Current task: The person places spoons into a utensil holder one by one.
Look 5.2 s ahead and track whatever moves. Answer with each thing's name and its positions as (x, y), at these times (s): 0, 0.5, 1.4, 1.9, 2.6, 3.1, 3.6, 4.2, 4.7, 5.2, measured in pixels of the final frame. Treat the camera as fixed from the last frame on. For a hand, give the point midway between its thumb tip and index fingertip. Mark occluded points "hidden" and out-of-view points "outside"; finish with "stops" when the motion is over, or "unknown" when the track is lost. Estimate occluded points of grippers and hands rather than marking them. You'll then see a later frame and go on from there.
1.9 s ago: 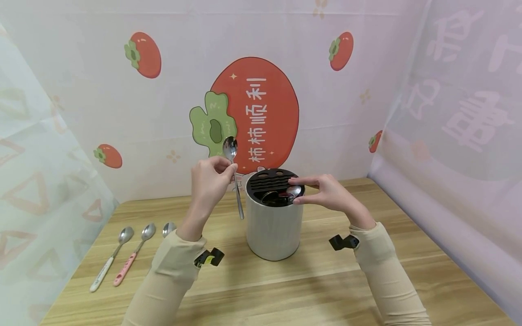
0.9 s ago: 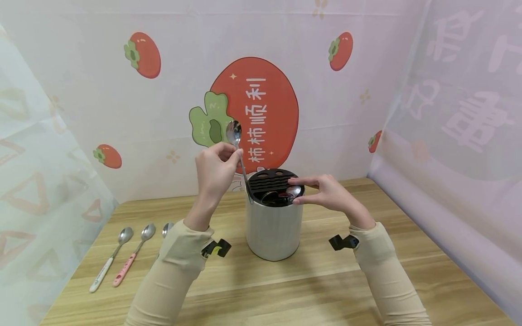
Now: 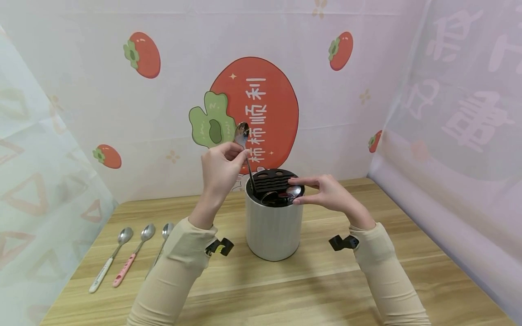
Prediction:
steel spoon: (248, 159) (251, 164) (250, 169) (260, 184) (283, 184) stops
left hand: (247, 152) (251, 160) (250, 172) (249, 178) (230, 182) (218, 190) (205, 199) (189, 209) (176, 218) (163, 231)

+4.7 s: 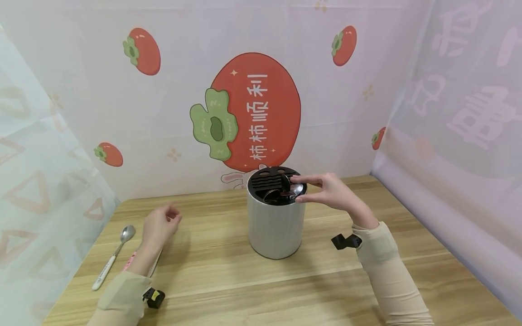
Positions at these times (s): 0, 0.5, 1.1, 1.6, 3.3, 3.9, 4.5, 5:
steel spoon: (155, 264) (155, 264) (155, 264) (161, 249) (163, 248) stops
left hand: (177, 216) (165, 230) (158, 241) (158, 242) (161, 246) stops

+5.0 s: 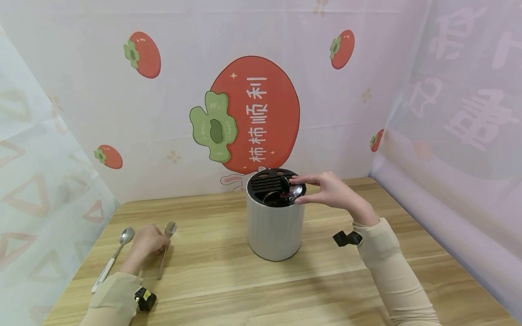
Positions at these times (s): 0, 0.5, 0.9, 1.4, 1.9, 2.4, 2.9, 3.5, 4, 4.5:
steel spoon: (166, 249) (167, 248) (168, 244) (173, 240) (180, 232) (188, 224) (198, 217) (209, 207) (219, 198) (227, 189)
left hand: (163, 248) (165, 245) (165, 241) (171, 234) (181, 226) (188, 219) (198, 212) (209, 203) (218, 194) (228, 186)

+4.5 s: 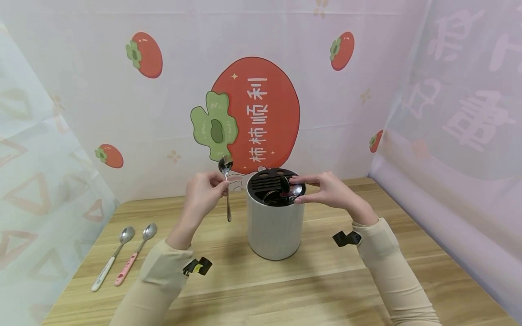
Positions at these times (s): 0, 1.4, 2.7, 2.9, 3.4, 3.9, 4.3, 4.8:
steel spoon: (228, 188) (245, 167) (253, 164) (252, 167) (251, 171) (250, 172) (253, 177) (284, 185)
left hand: (228, 185) (245, 163) (254, 165) (254, 168) (253, 171) (251, 175) (252, 179) (237, 183)

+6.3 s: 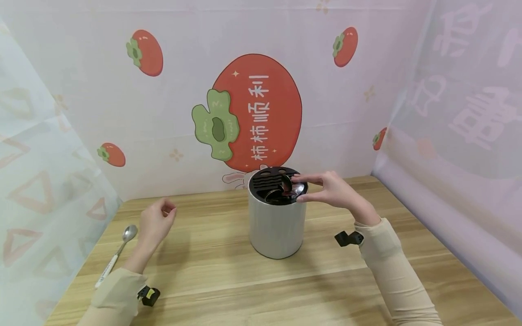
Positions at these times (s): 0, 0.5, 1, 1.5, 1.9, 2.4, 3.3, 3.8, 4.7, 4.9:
pink-handled spoon: (136, 254) (136, 254) (136, 254) (136, 254) (136, 254) (140, 252) (141, 252) (145, 250) (151, 247) (153, 245)
left hand: (173, 210) (156, 220) (145, 229) (140, 239) (138, 244) (138, 247) (139, 247) (141, 247) (149, 246) (151, 244)

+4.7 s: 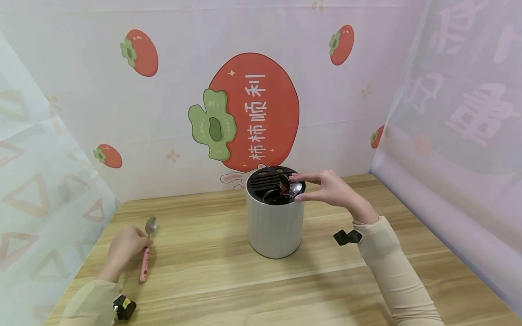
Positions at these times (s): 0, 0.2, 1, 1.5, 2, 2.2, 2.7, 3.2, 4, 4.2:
pink-handled spoon: (147, 249) (149, 247) (157, 240) (165, 233) (172, 228) (174, 226) (184, 216) (194, 206) (202, 194) (205, 193)
left hand: (147, 248) (149, 245) (157, 237) (164, 230) (172, 224) (175, 221) (185, 212) (195, 202) (203, 191) (206, 190)

